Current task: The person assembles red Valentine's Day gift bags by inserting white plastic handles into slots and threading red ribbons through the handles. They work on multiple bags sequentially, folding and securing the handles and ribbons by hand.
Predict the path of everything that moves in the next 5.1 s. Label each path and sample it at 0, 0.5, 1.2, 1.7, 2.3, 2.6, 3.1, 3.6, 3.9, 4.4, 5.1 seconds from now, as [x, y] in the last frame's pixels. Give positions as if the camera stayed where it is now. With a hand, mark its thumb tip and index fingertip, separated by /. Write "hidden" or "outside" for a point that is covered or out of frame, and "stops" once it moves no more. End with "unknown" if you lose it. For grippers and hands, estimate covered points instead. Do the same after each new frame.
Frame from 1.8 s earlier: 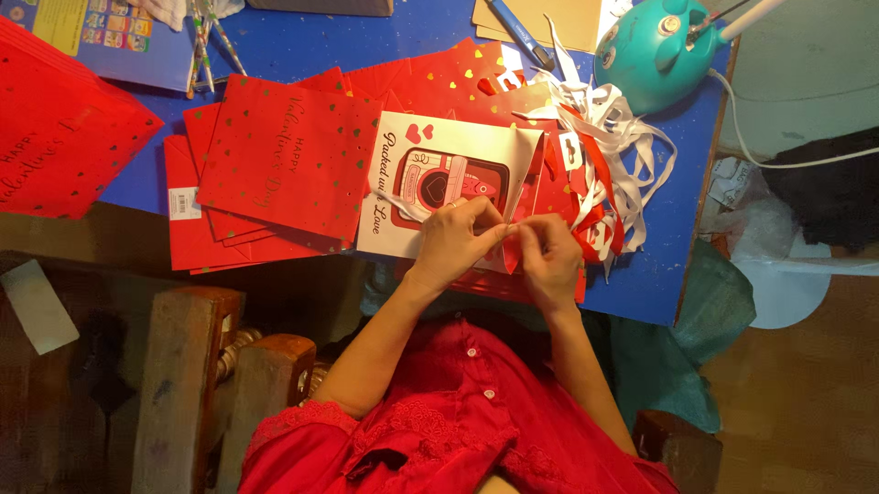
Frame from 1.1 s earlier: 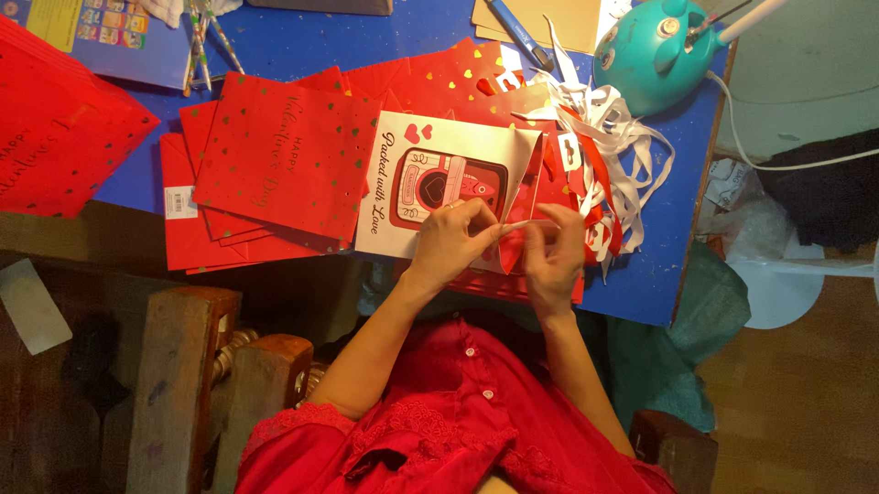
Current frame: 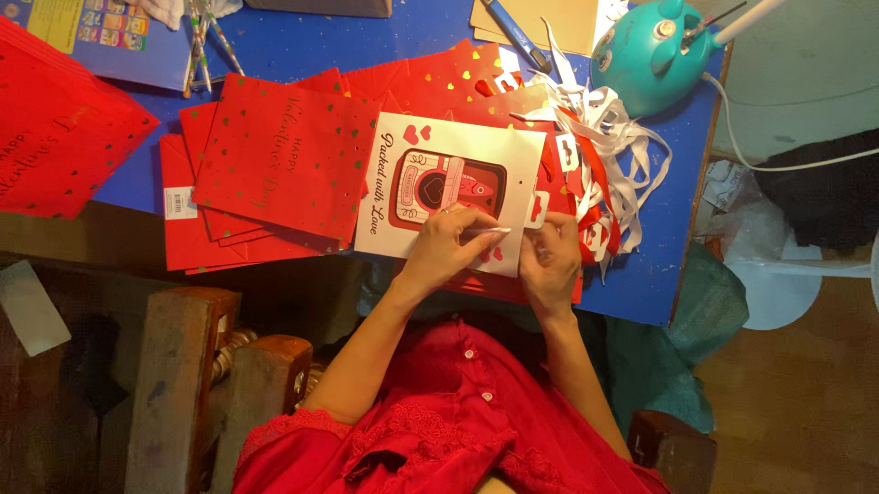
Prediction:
white "Packed with Love" gift bag: [448, 192] [448, 192] [448, 192] [448, 191] [445, 190] [443, 188] [470, 174] [302, 140] stops
red Valentine's gift bag with gold hearts: hidden hidden hidden hidden hidden hidden hidden [489, 169] [479, 184] [463, 187] [445, 204]
left hand: [501, 235]/[497, 229] [496, 236]/[496, 231] [499, 240]/[501, 232] [501, 237]/[500, 229] [506, 236]/[499, 203] [497, 233]/[495, 200] [512, 259]/[534, 223] [440, 224]/[443, 200] [500, 220]/[508, 197] [483, 258]/[482, 229] [494, 214]/[494, 209]
right hand: [522, 233]/[525, 223] [526, 230]/[528, 216] [521, 241]/[521, 227] [525, 247]/[518, 228] [620, 177]/[619, 167] [560, 200]/[565, 190] [567, 221]/[586, 191] [452, 213]/[464, 168] [541, 186]/[565, 146] [539, 200]/[550, 167] [515, 254]/[524, 223]

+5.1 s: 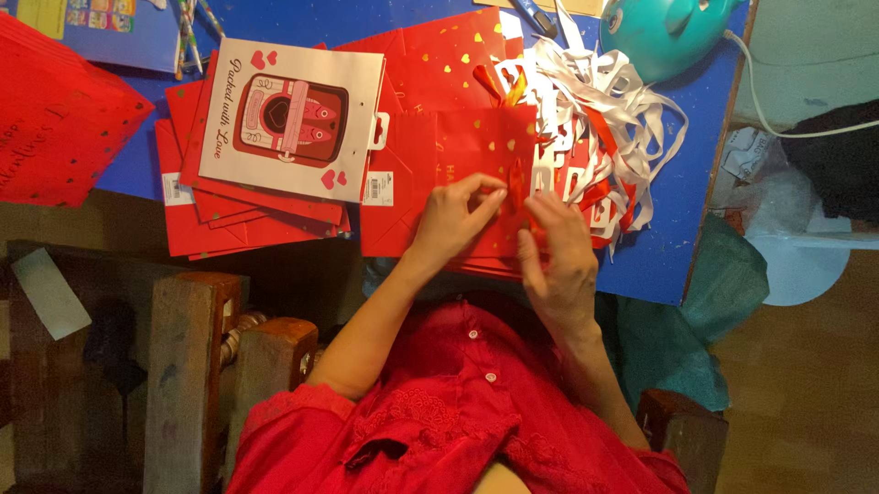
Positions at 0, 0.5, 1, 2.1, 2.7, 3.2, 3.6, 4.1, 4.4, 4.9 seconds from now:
red Valentine's gift bag with gold hearts: [448, 184] [447, 187] [440, 202] stops
left hand: [499, 193]/[499, 187] [512, 190]/[501, 186] [493, 220]/[488, 221] [485, 219]/[479, 205] [477, 198]/[472, 183] [479, 192]/[476, 185] [495, 201]/[487, 195] [504, 210]/[501, 198] [500, 213]/[497, 199] [502, 211]/[496, 188]
right hand: [520, 233]/[529, 201] [534, 225]/[559, 182] [505, 227]/[505, 197] [517, 223]/[515, 209] [518, 222]/[516, 210] [519, 218]/[515, 210] [520, 217]/[518, 208] stops

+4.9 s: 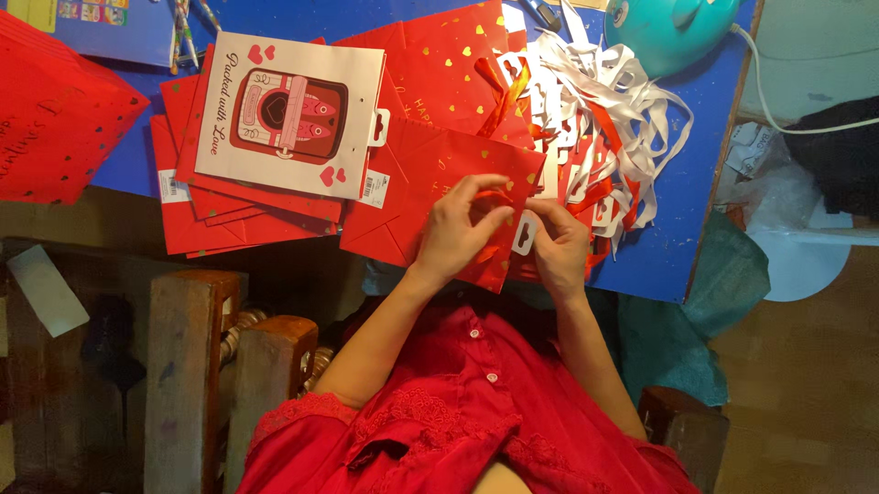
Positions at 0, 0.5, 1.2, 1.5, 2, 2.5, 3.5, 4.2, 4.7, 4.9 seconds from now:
left hand: [503, 207]/[498, 184] [501, 201]/[496, 194] [509, 208]/[506, 190] [507, 201]/[507, 187] [508, 256]/[500, 236] [503, 234]/[491, 227] stops
right hand: [527, 212]/[522, 201] [527, 210]/[526, 199] [527, 205]/[527, 201] [524, 203]/[518, 193] [551, 195]/[527, 191] [519, 246]/[518, 235] [537, 220]/[537, 213] [524, 223]/[533, 205] [537, 213]/[542, 207] [516, 232]/[519, 218]

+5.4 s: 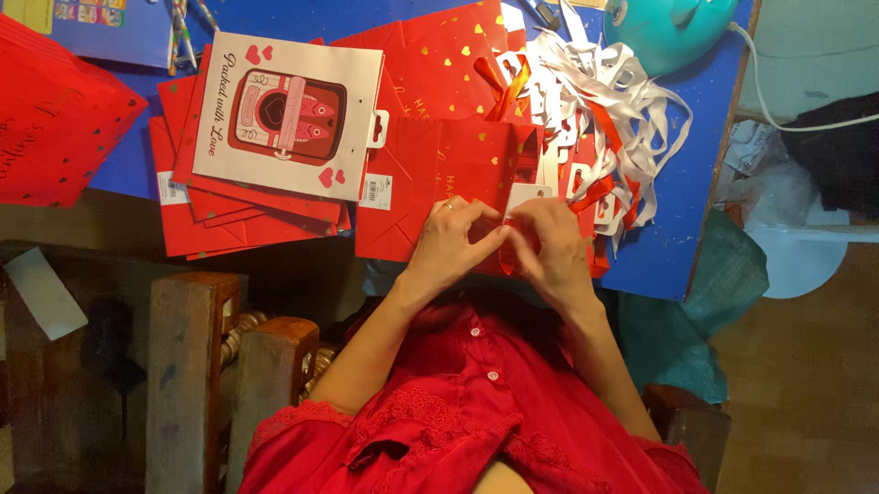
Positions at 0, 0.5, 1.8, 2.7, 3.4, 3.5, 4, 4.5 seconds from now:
red Valentine's gift bag with gold hearts: [444, 192] [445, 193] [445, 194] [443, 192] [445, 192] [445, 192] [438, 195] [461, 178]
left hand: [508, 232]/[495, 220] [507, 233]/[494, 225] [511, 239]/[498, 222] [493, 225]/[487, 207] [477, 218]/[475, 197] [478, 220]/[478, 198] [462, 217]/[471, 197] [484, 313]/[487, 319]
right hand: [516, 226]/[524, 212] [515, 233]/[519, 218] [529, 235]/[531, 229] [541, 251]/[554, 213] [568, 188]/[563, 170] [547, 215]/[550, 184] [524, 245]/[500, 214] [566, 208]/[564, 198]

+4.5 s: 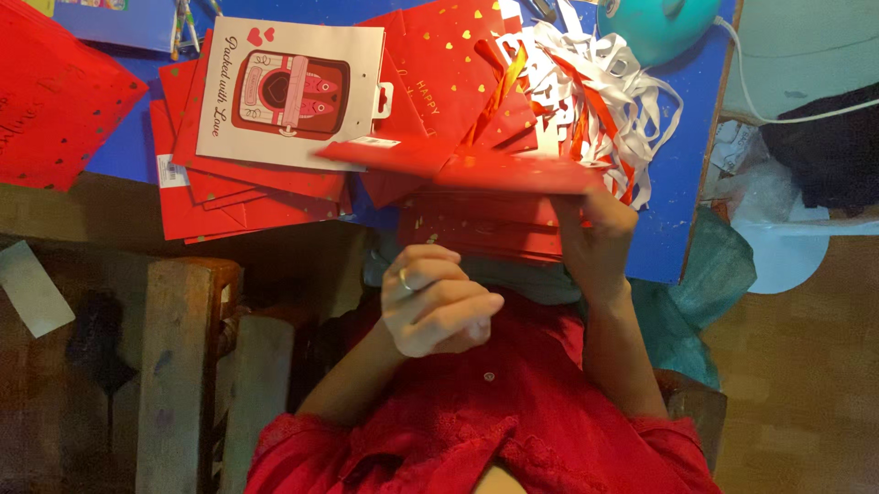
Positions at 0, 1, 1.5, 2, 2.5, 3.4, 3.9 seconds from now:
red Valentine's gift bag with gold hearts: [460, 167] [452, 170] [441, 179] [435, 180] [439, 185] stops
left hand: [487, 291]/[491, 295] [519, 223]/[520, 196] [496, 204]/[487, 202] [494, 212]/[490, 199] [487, 199]/[481, 187] [488, 185]/[484, 181] [466, 181]/[463, 180]
right hand: [563, 196]/[561, 186] [541, 201]/[540, 194] [533, 207]/[520, 201] [519, 219]/[510, 213] [519, 219]/[513, 203] [529, 202]/[527, 188] [540, 215]/[540, 188]

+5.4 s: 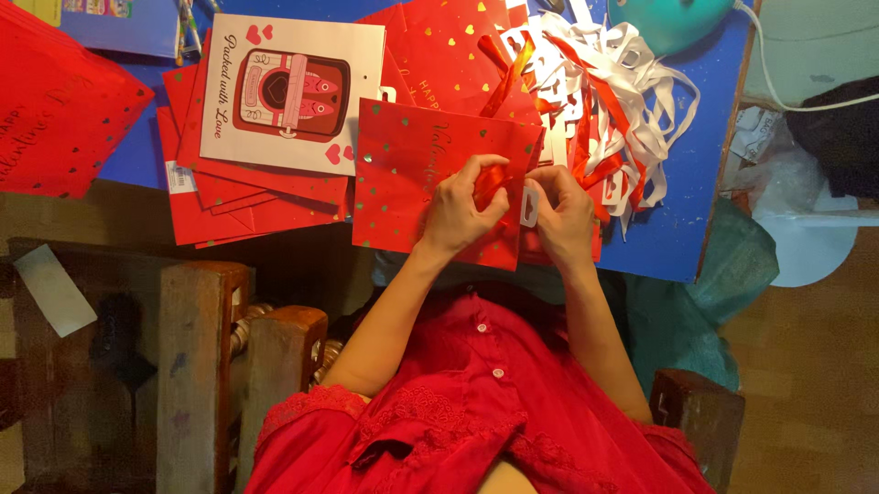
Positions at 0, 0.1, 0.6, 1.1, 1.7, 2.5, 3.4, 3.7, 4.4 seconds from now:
left hand: [504, 188]/[502, 160] [507, 185]/[503, 163] [483, 171]/[481, 163] [504, 179]/[498, 168] [497, 178]/[492, 169] [446, 172]/[433, 149] [502, 222]/[491, 220] [507, 226]/[492, 224] [509, 226]/[492, 225]
right hand: [529, 181]/[531, 180] [529, 181]/[529, 179] [526, 183]/[525, 178] [526, 186]/[523, 176] [526, 184]/[526, 182] [530, 181]/[522, 176] [501, 241]/[510, 223] [515, 228]/[517, 224] [543, 209]/[550, 200]

